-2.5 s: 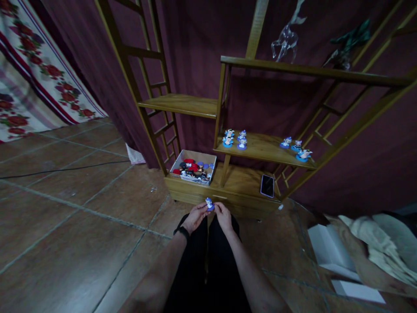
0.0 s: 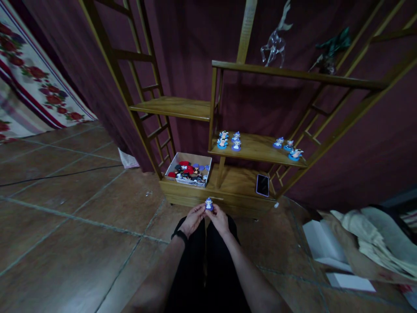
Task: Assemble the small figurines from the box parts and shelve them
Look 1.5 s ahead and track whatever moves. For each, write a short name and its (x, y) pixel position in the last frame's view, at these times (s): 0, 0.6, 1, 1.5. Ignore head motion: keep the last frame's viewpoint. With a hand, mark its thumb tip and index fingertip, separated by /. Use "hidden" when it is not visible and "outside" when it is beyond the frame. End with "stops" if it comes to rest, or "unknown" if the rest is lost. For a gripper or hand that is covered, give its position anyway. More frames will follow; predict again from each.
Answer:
purple and white figurine on a round base: (209, 204) (210, 206) (211, 207) (236, 185)
right hand: (208, 212)/(210, 206) (208, 213)/(210, 205) (209, 213)/(211, 206) (233, 191)/(235, 184)

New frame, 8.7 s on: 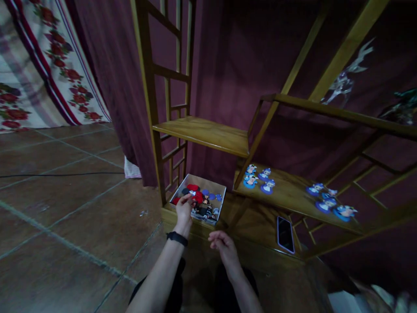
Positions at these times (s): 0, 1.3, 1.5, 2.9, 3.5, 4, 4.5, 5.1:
round purple figurine base: (212, 197) (204, 199) (203, 199) (205, 197) (208, 197) (208, 199) stops
small white figure with purple hat: (218, 198) (218, 198) (218, 198) (210, 197) (214, 196) (213, 197) (213, 199) (211, 200)
left hand: (193, 201)/(191, 197) (196, 191)/(195, 188) (202, 192)/(202, 190) (201, 191)/(202, 190) (207, 192)/(207, 192) (206, 193)/(206, 193) (207, 193)/(207, 195) (206, 197)/(204, 197)
right hand: (215, 237)/(210, 236) (207, 195)/(206, 194) (206, 193)/(202, 195) (210, 195)/(210, 193) (211, 196)/(212, 192) (212, 197)/(211, 192) (212, 198)/(211, 193) (210, 200)/(207, 196)

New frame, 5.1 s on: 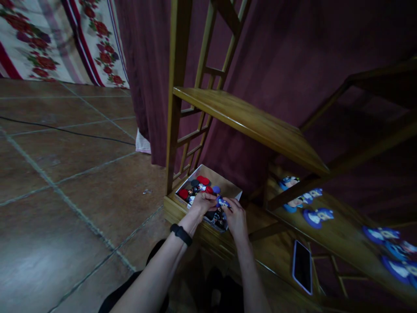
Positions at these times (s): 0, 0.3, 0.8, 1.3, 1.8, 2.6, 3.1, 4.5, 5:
small white figure with purple hat: (224, 203) (222, 204) (222, 205) (219, 198) stops
left hand: (221, 201)/(218, 200) (219, 205)/(219, 202) (219, 210)/(219, 206) (218, 203)/(215, 197) stops

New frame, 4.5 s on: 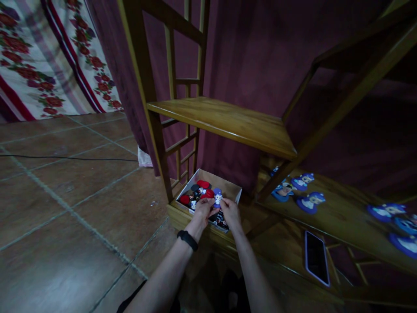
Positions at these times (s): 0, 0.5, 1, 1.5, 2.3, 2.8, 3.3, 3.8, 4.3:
round purple figurine base: (217, 206) (219, 207) (219, 206) (221, 208) (226, 247) (226, 278) (228, 281) (228, 286) (233, 278)
small white figure with purple hat: (218, 198) (219, 199) (219, 198) (222, 200) (229, 236) (228, 264) (229, 267) (230, 272) (235, 268)
left hand: (216, 200)/(214, 201) (217, 201)/(219, 201) (217, 200)/(216, 200) (220, 201)/(219, 202) (223, 238)/(224, 237) (222, 267)/(222, 265) (223, 272)/(225, 269) (224, 276)/(227, 269) (230, 286)/(229, 273)
right hand: (222, 201)/(217, 202) (222, 202)/(219, 202) (223, 200)/(218, 201) (226, 202)/(223, 203) (234, 243)/(230, 240) (237, 277)/(233, 270) (240, 285)/(233, 270) (242, 290)/(234, 272) (233, 288)/(230, 270)

